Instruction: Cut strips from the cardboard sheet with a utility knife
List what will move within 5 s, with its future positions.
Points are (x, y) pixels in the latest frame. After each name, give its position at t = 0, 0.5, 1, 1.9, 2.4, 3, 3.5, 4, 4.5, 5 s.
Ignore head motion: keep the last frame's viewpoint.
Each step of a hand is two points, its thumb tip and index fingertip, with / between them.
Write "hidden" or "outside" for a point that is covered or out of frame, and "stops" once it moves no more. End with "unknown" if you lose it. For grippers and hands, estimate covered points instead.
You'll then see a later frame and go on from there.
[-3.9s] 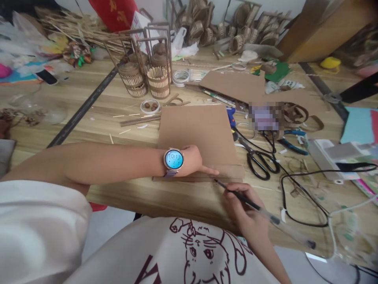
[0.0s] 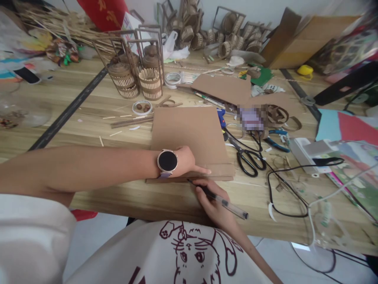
black and clear pen: (220, 200) (250, 193) (248, 201) (292, 212) (239, 190) (227, 198) (184, 185) (180, 187) (234, 186) (187, 185)
left hand: (177, 166)/(208, 171) (167, 170)/(207, 169) (167, 168)/(205, 168) (167, 166)/(208, 169) (164, 162)/(196, 171) (159, 164)/(190, 173) stops
right hand: (199, 187)/(194, 186) (227, 182)/(221, 181) (223, 185)/(217, 185) (261, 184)/(256, 178) (228, 178)/(222, 170) (194, 184)/(190, 180) (158, 183)/(155, 182) (157, 183)/(153, 183) (203, 181)/(205, 181) (160, 181)/(160, 183)

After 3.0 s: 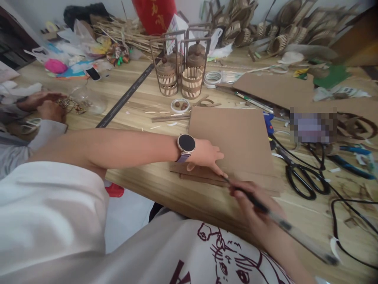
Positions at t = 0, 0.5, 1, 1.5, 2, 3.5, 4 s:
black and clear pen: (273, 216) (214, 189) (209, 189) (277, 204) (217, 189) (320, 214) (279, 198)
left hand: (192, 162)/(224, 178) (192, 163)/(226, 178) (191, 161)/(226, 178) (191, 161)/(226, 179) (192, 162)/(225, 177) (191, 159)/(225, 179) (195, 173)/(215, 163)
right hand: (236, 191)/(229, 186) (192, 181)/(189, 179) (191, 180)/(187, 180) (243, 190)/(242, 190) (195, 179)/(194, 182) (288, 198)/(286, 200) (259, 182)/(256, 179)

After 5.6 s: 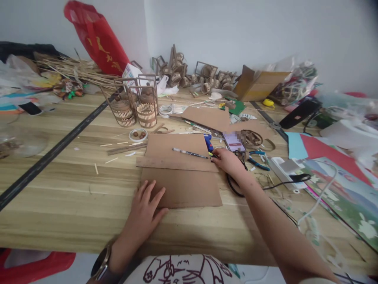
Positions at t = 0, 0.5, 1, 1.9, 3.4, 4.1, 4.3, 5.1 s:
yellow and black utility knife: hidden (217, 158) (255, 178) (202, 171) (211, 177) (212, 175) (214, 175) (211, 179)
left hand: (163, 205)/(164, 190) (164, 205)/(163, 189) (163, 205)/(163, 190) (169, 191)/(168, 179) (175, 173)/(174, 161) (178, 174)/(176, 161) (178, 174)/(176, 161) unknown
right hand: (210, 158)/(211, 152) (214, 162)/(215, 156) (270, 186)/(269, 181) (200, 168)/(197, 174) (208, 168)/(204, 167) (210, 166)/(205, 164) (211, 166)/(206, 163) (206, 169)/(201, 166)

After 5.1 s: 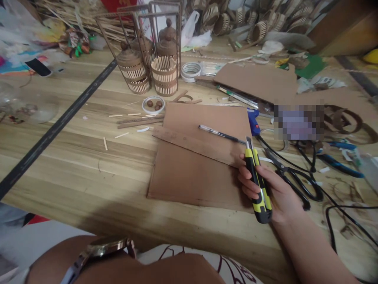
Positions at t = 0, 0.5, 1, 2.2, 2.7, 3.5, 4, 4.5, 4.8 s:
rectangular cardboard sheet: (204, 153) (204, 153) (204, 153) (204, 153) (204, 153) (204, 153) (204, 153) (197, 148) (197, 147)
yellow and black utility knife: (258, 181) (261, 209) (230, 202) (222, 204) (222, 204) (224, 206) (233, 208) (216, 201) (215, 199)
right hand: (251, 165)/(240, 158) (242, 194)/(241, 198) (227, 202)/(228, 203) (224, 201)/(217, 195) (240, 202)/(220, 196) (243, 202)/(224, 201) (257, 205)/(228, 199) (234, 201)/(220, 198) (240, 202)/(221, 199)

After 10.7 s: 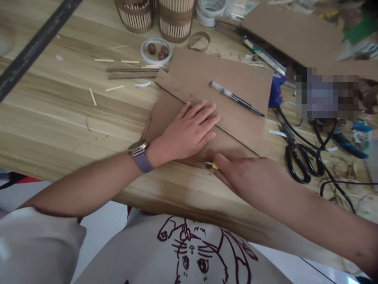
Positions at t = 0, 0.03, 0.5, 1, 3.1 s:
yellow and black utility knife: (216, 167) (215, 167) (215, 165) (215, 166) (258, 182)
right hand: (216, 166)/(225, 171) (216, 166)/(224, 171) (217, 167)/(222, 169) (218, 166)/(222, 169) (290, 184)/(250, 172)

